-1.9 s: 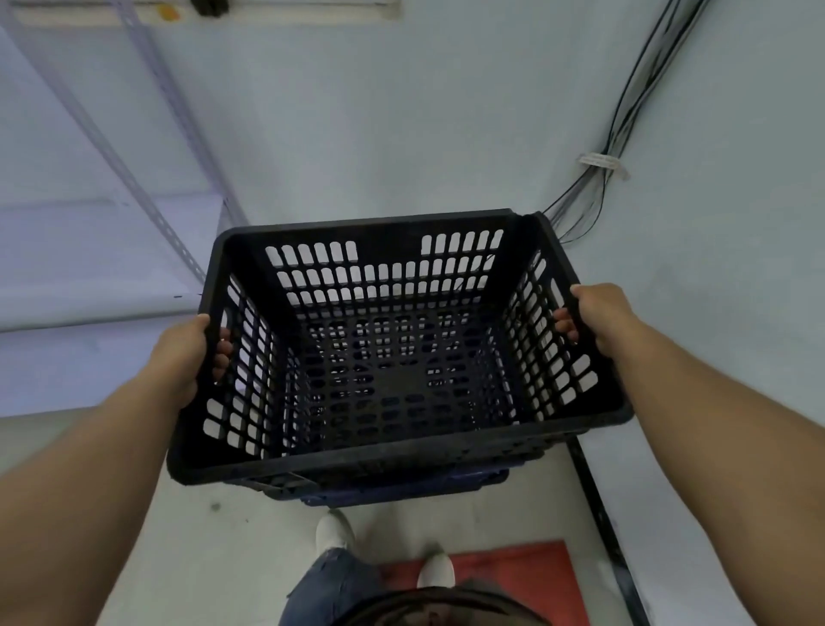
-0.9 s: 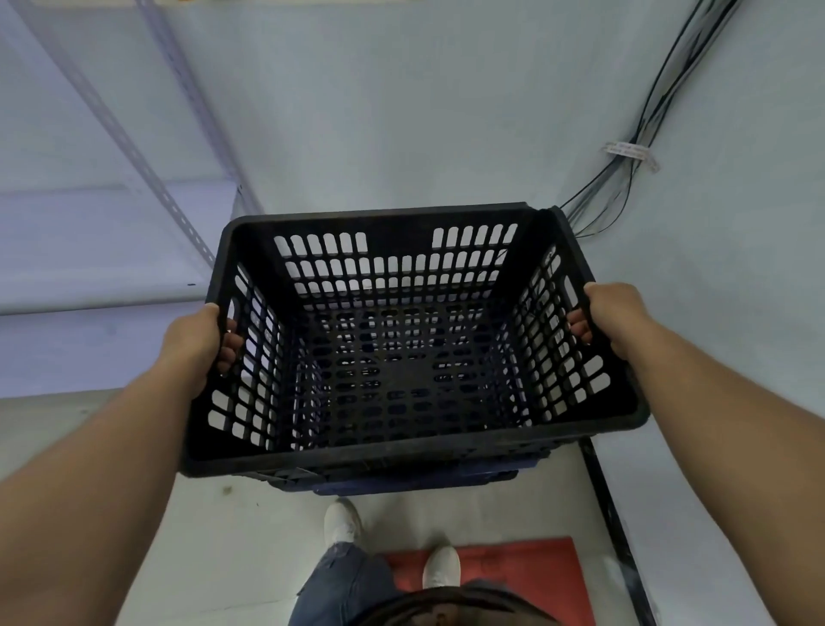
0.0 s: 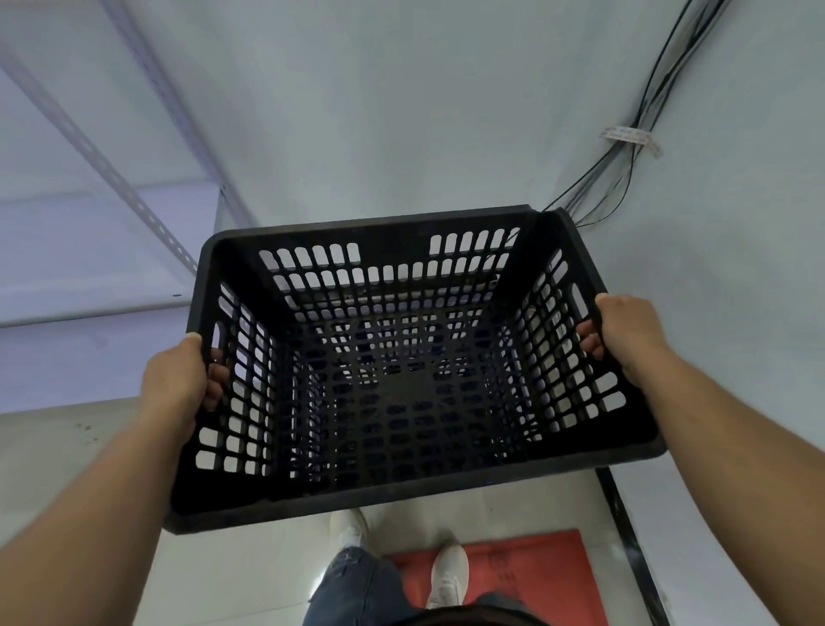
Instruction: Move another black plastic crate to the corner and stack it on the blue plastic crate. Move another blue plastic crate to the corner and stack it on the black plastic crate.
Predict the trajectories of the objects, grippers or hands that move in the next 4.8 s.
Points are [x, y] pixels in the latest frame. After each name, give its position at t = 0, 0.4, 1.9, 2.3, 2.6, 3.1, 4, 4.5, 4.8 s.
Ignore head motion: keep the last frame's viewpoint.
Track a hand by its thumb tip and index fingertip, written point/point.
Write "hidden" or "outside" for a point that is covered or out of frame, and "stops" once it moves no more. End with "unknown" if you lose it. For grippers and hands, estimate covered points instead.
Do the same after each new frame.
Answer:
black plastic crate: [410, 368] [407, 367] [403, 343] [403, 343] hidden hidden hidden hidden hidden
left hand: [201, 338]/[225, 354] [200, 340]/[223, 358] outside/[437, 597] outside unknown
right hand: [598, 299]/[582, 311] [599, 300]/[583, 318] outside outside unknown

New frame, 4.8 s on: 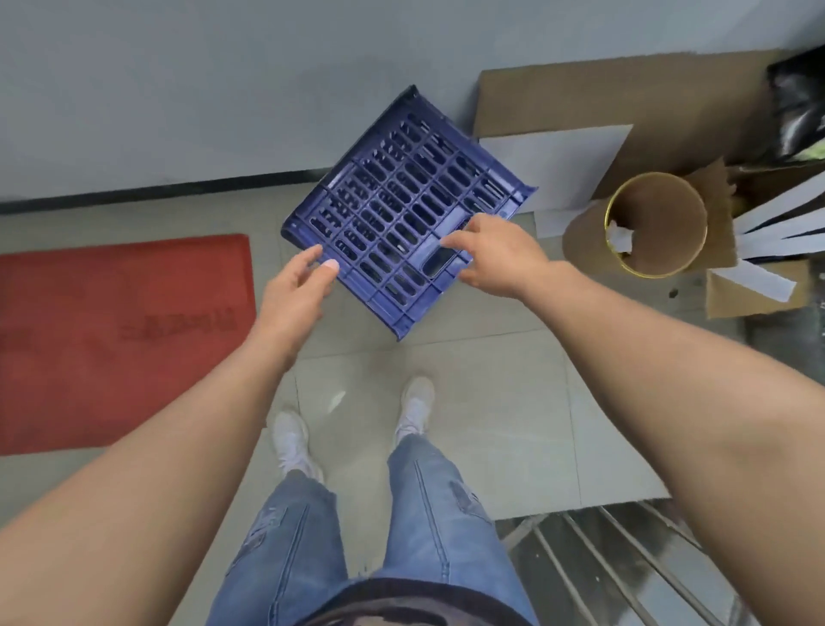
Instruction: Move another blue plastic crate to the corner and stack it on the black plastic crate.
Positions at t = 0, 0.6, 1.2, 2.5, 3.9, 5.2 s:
blue plastic crate: [406, 210] [413, 211] [413, 214] [366, 266] [204, 325] [141, 343]
left hand: [333, 262]/[322, 242] [302, 289]/[293, 278] [299, 303]/[293, 294] [134, 339]/[157, 332] [30, 344]/[36, 349] outside
right hand: [461, 263]/[441, 233] [450, 285]/[436, 263] [443, 290]/[435, 276] [264, 258]/[293, 241] [141, 256]/[139, 276] [172, 320]/[168, 323]

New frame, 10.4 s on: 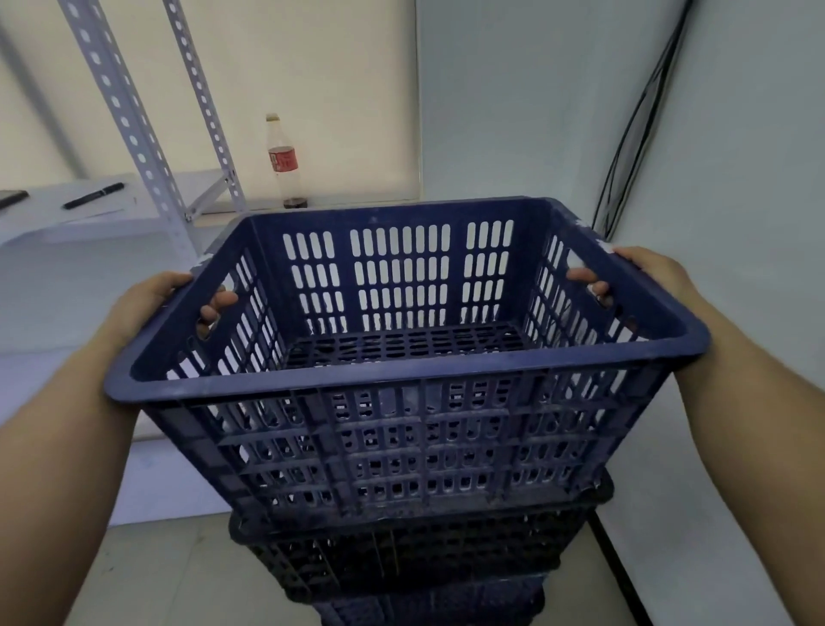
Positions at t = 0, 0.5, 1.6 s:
blue plastic crate: hidden [406, 363] [399, 341]

